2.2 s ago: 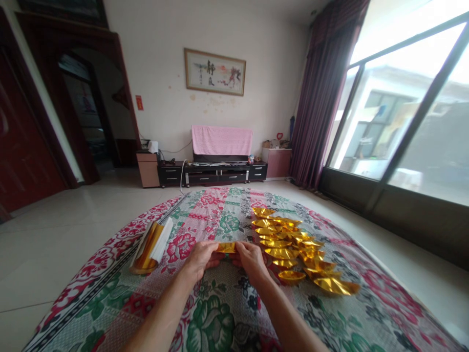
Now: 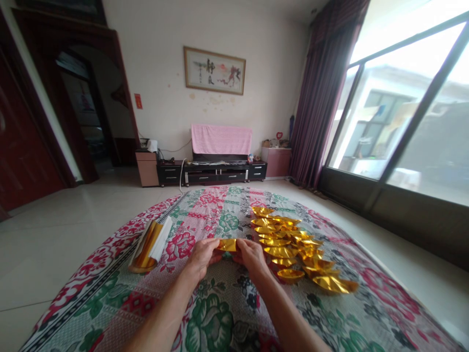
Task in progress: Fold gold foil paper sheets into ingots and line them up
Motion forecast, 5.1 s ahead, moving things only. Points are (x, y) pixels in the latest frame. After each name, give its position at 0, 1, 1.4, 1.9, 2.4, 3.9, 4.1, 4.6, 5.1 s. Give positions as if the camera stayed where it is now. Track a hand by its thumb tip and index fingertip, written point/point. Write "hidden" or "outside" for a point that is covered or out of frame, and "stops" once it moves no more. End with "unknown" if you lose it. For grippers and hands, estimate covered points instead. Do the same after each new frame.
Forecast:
left hand: (221, 240)/(224, 238) (222, 240)/(225, 239) (221, 240)/(224, 238) (220, 240)/(224, 238) (220, 240)/(223, 237) (218, 251)/(220, 241) (218, 250)/(219, 244) (213, 245)/(215, 241) (213, 245)/(216, 242)
right hand: (236, 239)/(231, 243) (235, 241)/(230, 246) (236, 240)/(230, 245) (236, 239)/(231, 244) (236, 238)/(231, 242) (240, 238)/(235, 245) (240, 238)/(234, 243) (244, 242)/(236, 235) (240, 243)/(234, 242)

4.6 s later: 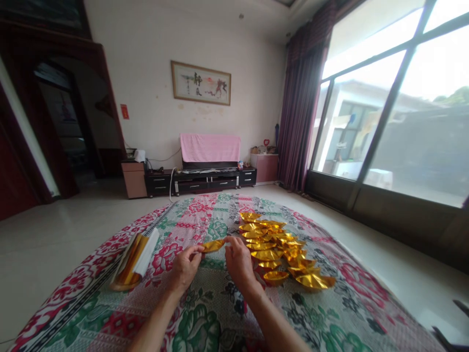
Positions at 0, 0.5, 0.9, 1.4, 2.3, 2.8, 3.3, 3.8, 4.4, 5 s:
folded gold foil ingot: (213, 245) (213, 248) (213, 248) (218, 235) (265, 210) (269, 215) (269, 218) stops
left hand: (201, 254)/(204, 250) (201, 254)/(204, 250) (201, 254)/(204, 249) (202, 249)/(199, 233) (239, 224)/(243, 221) (258, 221)/(260, 222) (261, 222)/(262, 224) (262, 220)/(262, 224) (257, 217)/(258, 220) (215, 230)/(219, 225)
right hand: (231, 248)/(224, 242) (228, 249)/(222, 249) (228, 249)/(223, 252) (236, 236)/(231, 239) (280, 213)/(275, 213) (283, 217)/(279, 215) (282, 218)/(280, 218) (280, 219)/(278, 220) (285, 218)/(281, 219) (241, 216)/(235, 215)

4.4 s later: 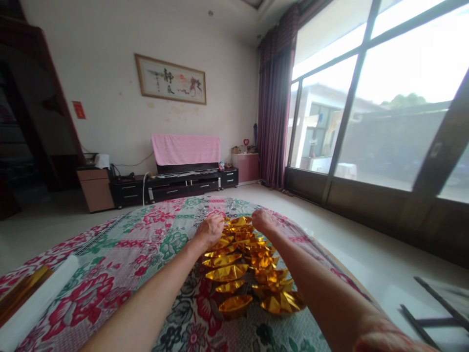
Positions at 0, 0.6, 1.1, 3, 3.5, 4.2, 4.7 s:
gold foil sheet with white back: hidden hidden hidden (25, 287) (124, 273) (134, 274) (124, 270)
left hand: (221, 222)/(225, 225) (165, 246)/(174, 237) (130, 287)/(143, 278) (49, 285)/(65, 273) (129, 290)/(142, 285) (112, 282)/(115, 266) (108, 274)/(105, 261)
right hand: (255, 219)/(251, 221) (192, 225)/(187, 224) (146, 292)/(142, 292) (149, 288)/(143, 287) (152, 289)/(146, 268) (148, 275)/(145, 273) (142, 282)/(147, 254)

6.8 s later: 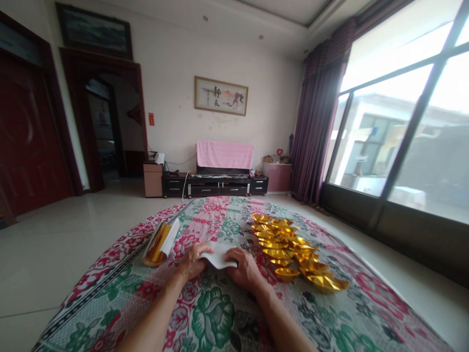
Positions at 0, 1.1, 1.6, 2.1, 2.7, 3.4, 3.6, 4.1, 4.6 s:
gold foil sheet with white back: (218, 255) (221, 251) (219, 252) (214, 246) (217, 241) (217, 243) stops
left hand: (207, 258)/(214, 254) (205, 253)/(213, 253) (207, 251)/(209, 254) (208, 240)/(206, 237) (207, 242)/(208, 239) (207, 245)/(207, 245) (209, 246)/(211, 242) (206, 240)/(207, 241) (207, 240)/(207, 242)
right hand: (232, 266)/(225, 263) (228, 249)/(234, 239) (230, 250)/(231, 245) (227, 243)/(227, 241) (228, 238)/(230, 230) (231, 238)/(229, 237) (232, 237)/(231, 238) stops

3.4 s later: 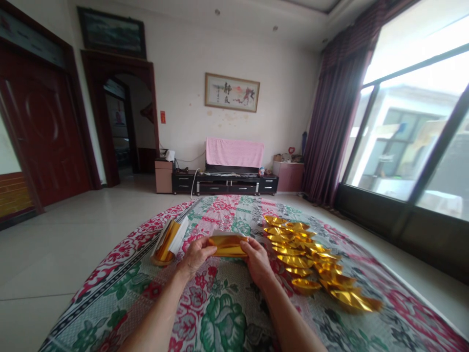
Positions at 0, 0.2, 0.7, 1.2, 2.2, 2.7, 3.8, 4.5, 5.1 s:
gold foil sheet with white back: (227, 245) (228, 246) (226, 249) (227, 248) (227, 249) (227, 249) (228, 259) stops
left hand: (216, 247)/(216, 247) (218, 249)/(221, 244) (216, 242)/(216, 242) (216, 242)/(216, 244) (217, 240)/(214, 247) (215, 242)/(212, 249) (215, 248)/(213, 255) (218, 249)/(217, 252) (217, 250)/(216, 258)
right hand: (243, 241)/(240, 240) (243, 241)/(242, 242) (241, 241)/(239, 243) (243, 240)/(241, 244) (245, 241)/(243, 244) (246, 241)/(243, 242) (246, 255)/(243, 255) (244, 254)/(241, 251) (243, 257)/(240, 258)

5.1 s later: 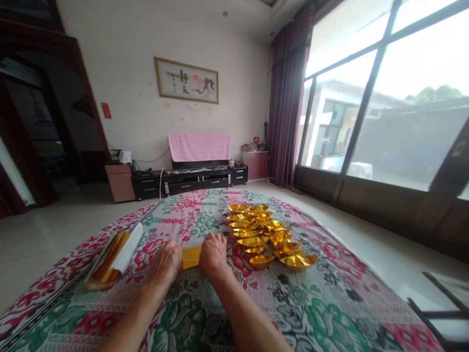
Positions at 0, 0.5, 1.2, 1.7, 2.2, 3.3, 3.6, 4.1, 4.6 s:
left hand: (178, 250)/(179, 259) (180, 250)/(183, 255) (189, 256)/(184, 255) (182, 264)/(183, 250) (168, 270)/(181, 258) (172, 270)/(179, 261) (160, 274)/(176, 264) (182, 258)/(187, 254) (170, 259)/(176, 255)
right hand: (205, 250)/(203, 252) (206, 251)/(204, 251) (198, 257)/(202, 253) (206, 255)/(203, 250) (208, 256)/(205, 249) (208, 256)/(204, 249) (208, 256)/(205, 249) (208, 256)/(205, 250) (214, 256)/(207, 247)

